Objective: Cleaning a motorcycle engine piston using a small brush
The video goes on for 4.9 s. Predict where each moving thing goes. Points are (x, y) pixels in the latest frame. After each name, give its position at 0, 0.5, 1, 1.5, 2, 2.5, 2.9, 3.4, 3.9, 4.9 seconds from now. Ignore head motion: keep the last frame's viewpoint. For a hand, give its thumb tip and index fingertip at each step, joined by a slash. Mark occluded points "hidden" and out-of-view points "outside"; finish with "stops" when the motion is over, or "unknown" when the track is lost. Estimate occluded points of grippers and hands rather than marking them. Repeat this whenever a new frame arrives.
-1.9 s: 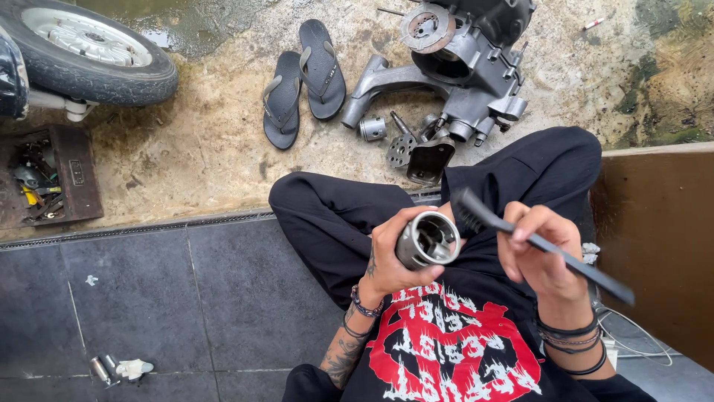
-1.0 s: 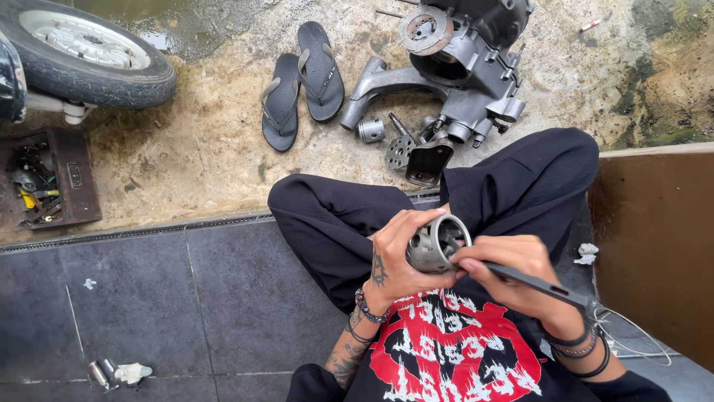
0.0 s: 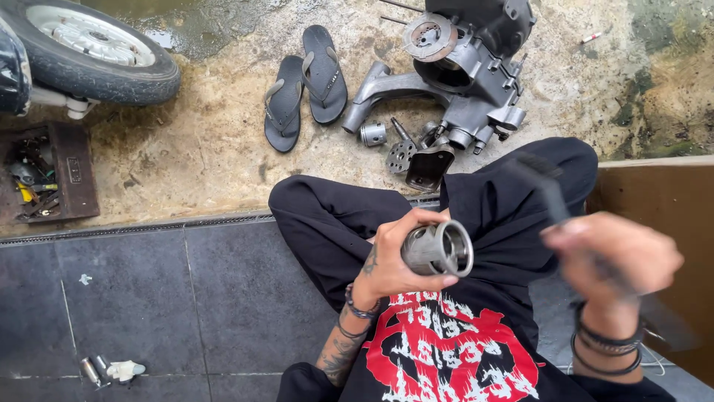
large silver engine piston: (437, 249) (422, 248) (421, 263) (429, 252) (390, 174) (402, 202) (418, 240) (425, 230) (431, 253) (404, 226)
black long-handled brush: (586, 246) (541, 287) (525, 312) (520, 302) (638, 246) (530, 245) (535, 246) (544, 258) (607, 301) (578, 310)
left hand: (458, 278)/(446, 221) (407, 268)/(424, 222) (393, 256)/(430, 216) (393, 230)/(427, 224) (349, 176)/(418, 166) (376, 197)/(400, 180) (421, 258)/(418, 209) (439, 262)/(418, 196) (454, 287)/(420, 228) (423, 247)/(406, 225)
right hand: (560, 233)/(573, 231) (497, 277)/(499, 267) (472, 311)/(475, 288) (474, 289)/(472, 278) (632, 247)/(619, 224) (515, 247)/(508, 229) (568, 254)/(512, 240) (563, 266)/(530, 256) (603, 298)/(569, 283) (623, 345)/(601, 304)

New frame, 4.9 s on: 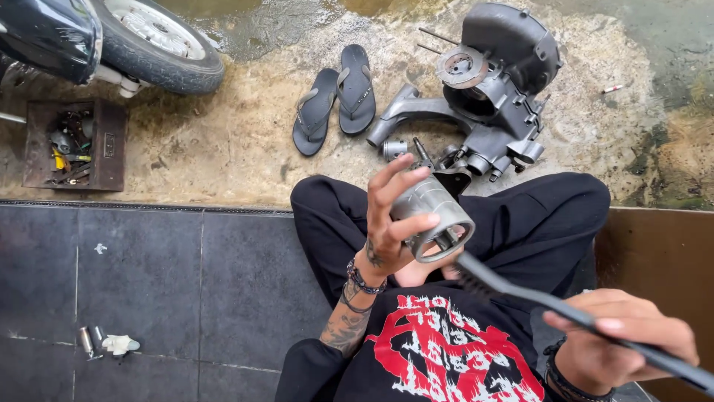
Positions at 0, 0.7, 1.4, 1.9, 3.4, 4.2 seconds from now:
large silver engine piston: (430, 219) (430, 219) (419, 217) (424, 220) (439, 236) (452, 256)
black long-handled brush: (580, 319) (522, 304) (527, 292) (528, 304) (548, 270) (538, 243)
left hand: (444, 241)/(432, 217) (435, 233)/(436, 230) (425, 229)/(427, 224) (430, 241)/(430, 231) (440, 262)/(452, 207) (472, 274)/(463, 236)
right hand: (620, 353)/(602, 317) (525, 300)/(507, 297) (519, 301)/(504, 278) (510, 314)/(486, 281) (532, 257)/(525, 246) (481, 284)/(516, 264)

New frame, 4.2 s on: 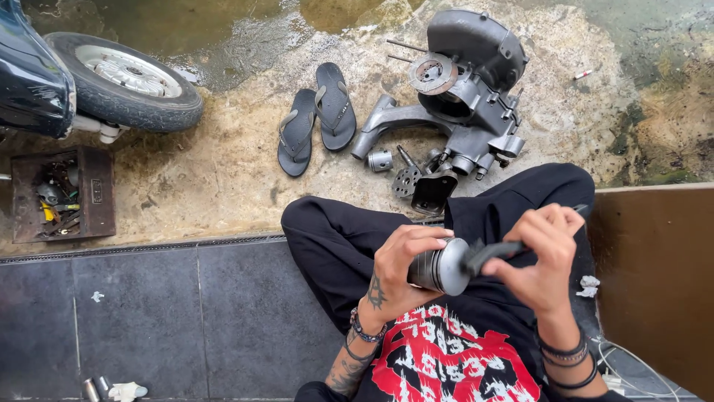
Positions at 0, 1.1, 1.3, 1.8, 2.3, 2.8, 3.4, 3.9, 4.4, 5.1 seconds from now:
large silver engine piston: (438, 267) (445, 266) (444, 266) (443, 263) (444, 268) (436, 263) (425, 252) (435, 256) (430, 252) (426, 251)
black long-handled brush: (522, 242) (509, 265) (525, 243) (528, 225) (521, 224) (493, 244) (502, 236) (510, 217) (510, 240) (519, 228)
left hand: (461, 281)/(446, 247) (458, 273)/(448, 247) (462, 273)/(446, 243) (459, 274)/(442, 239) (447, 271)/(450, 244) (438, 269)/(444, 239) (446, 273)/(421, 229) (452, 281)/(428, 227) (433, 287)/(432, 210) (422, 276)/(423, 205)
right hand: (471, 291)/(504, 265) (468, 308)/(501, 271) (477, 291)/(509, 256) (473, 277)/(508, 248) (466, 274)/(503, 241) (455, 284)/(488, 248) (463, 279)/(497, 247) (463, 264)/(503, 234) (467, 279)/(503, 244) (466, 274)/(503, 239)

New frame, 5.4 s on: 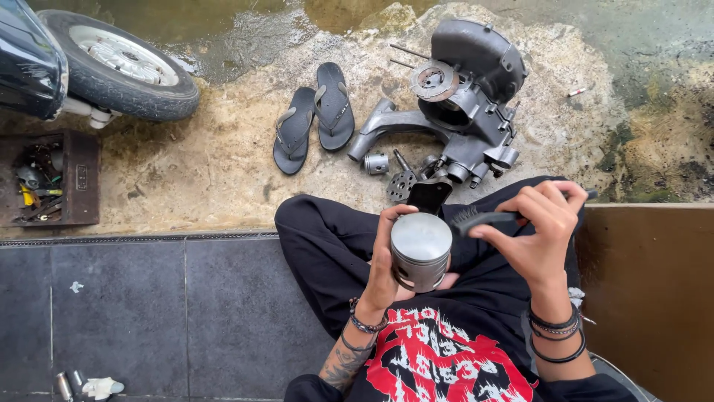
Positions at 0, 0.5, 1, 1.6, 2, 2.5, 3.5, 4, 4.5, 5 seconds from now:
large silver engine piston: (421, 251) (421, 258) (422, 246) (420, 220) (428, 237) (421, 249) (413, 242) (413, 243) (407, 233) (411, 240)
black long-handled brush: (522, 212) (489, 250) (504, 211) (483, 250) (501, 237) (503, 250) (490, 254) (495, 235) (499, 226) (500, 237)
left hand: (404, 264)/(415, 206) (408, 280)/(432, 217) (406, 256)/(401, 193) (407, 237)/(419, 208) (404, 245)/(421, 198) (430, 276)/(432, 222) (419, 267)/(418, 212) (411, 265)/(416, 207) (400, 254)/(395, 201) (405, 252)/(414, 205)
right hand: (468, 244)/(499, 223) (453, 273)/(477, 248) (483, 211)/(488, 204) (482, 259)/(482, 238) (460, 273)/(479, 240) (457, 285)/(476, 252) (447, 297)/(463, 259) (449, 280)/(467, 244) (438, 265)/(463, 237) (440, 275)/(465, 246)

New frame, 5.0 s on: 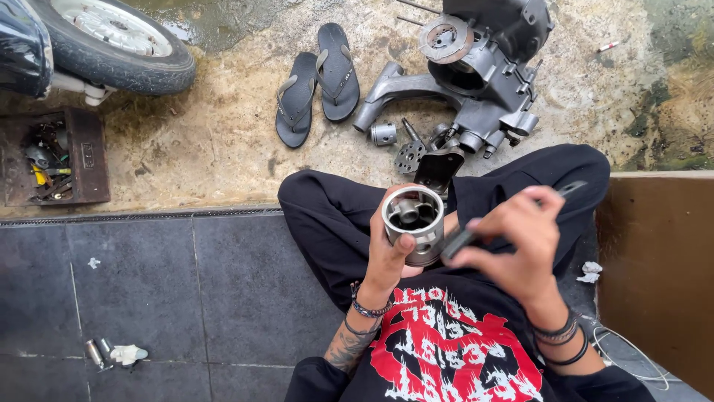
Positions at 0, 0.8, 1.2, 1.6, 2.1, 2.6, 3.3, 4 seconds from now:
large silver engine piston: (414, 224) (423, 222) (416, 250) (442, 242) (458, 236) (456, 236) (438, 216) (470, 247)
black long-handled brush: (511, 220) (492, 244) (523, 191) (523, 245) (554, 252) (550, 253) (541, 227) (621, 265)
left hand: (406, 240)/(418, 186) (422, 269)/(410, 186) (437, 284)/(409, 222) (453, 263)/(456, 221) (471, 254)/(476, 215) (462, 256)/(476, 217) (409, 210)/(442, 175) (491, 271)/(480, 209)
right hand: (445, 261)/(473, 229) (460, 253)/(470, 252) (521, 208)/(524, 193) (500, 247)/(506, 241) (508, 232)/(515, 235) (507, 253)/(512, 252) (553, 231)/(546, 228) (584, 259)/(557, 247)

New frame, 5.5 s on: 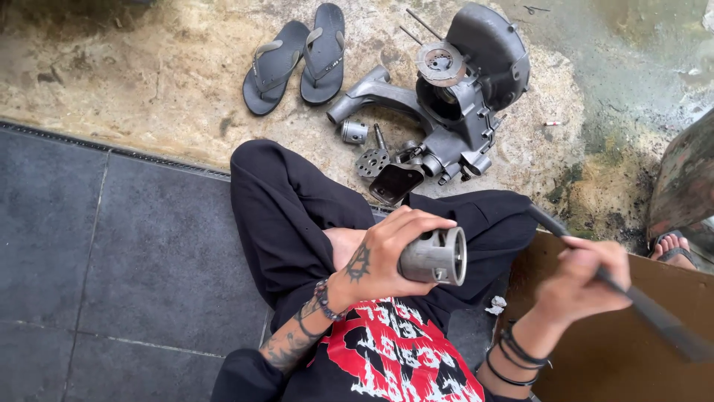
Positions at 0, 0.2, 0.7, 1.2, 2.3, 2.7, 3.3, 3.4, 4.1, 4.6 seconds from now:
large silver engine piston: (433, 256) (434, 254) (437, 258) (437, 253) (420, 254) (424, 257) (425, 251) (430, 255) (419, 260) (416, 262)
black long-handled brush: (616, 285) (583, 318) (545, 300) (544, 265) (621, 283) (614, 263) (573, 314) (528, 297) (624, 281) (615, 284)
left hand: (437, 273)/(450, 223) (439, 279)/(453, 228) (436, 275)/(453, 223) (438, 274)/(454, 225) (426, 277)/(437, 225) (431, 282)/(441, 227) (434, 280)/(443, 224) (433, 277)/(444, 222) (424, 284)/(437, 230) (423, 287)/(435, 233)
right hand: (591, 252)/(572, 253) (533, 288)/(516, 278) (525, 277)/(503, 271) (507, 253)/(511, 249) (616, 267)/(615, 281) (597, 250)/(592, 261) (529, 295)/(521, 286) (493, 281)/(483, 271) (632, 279)/(622, 280) (616, 269)/(604, 276)

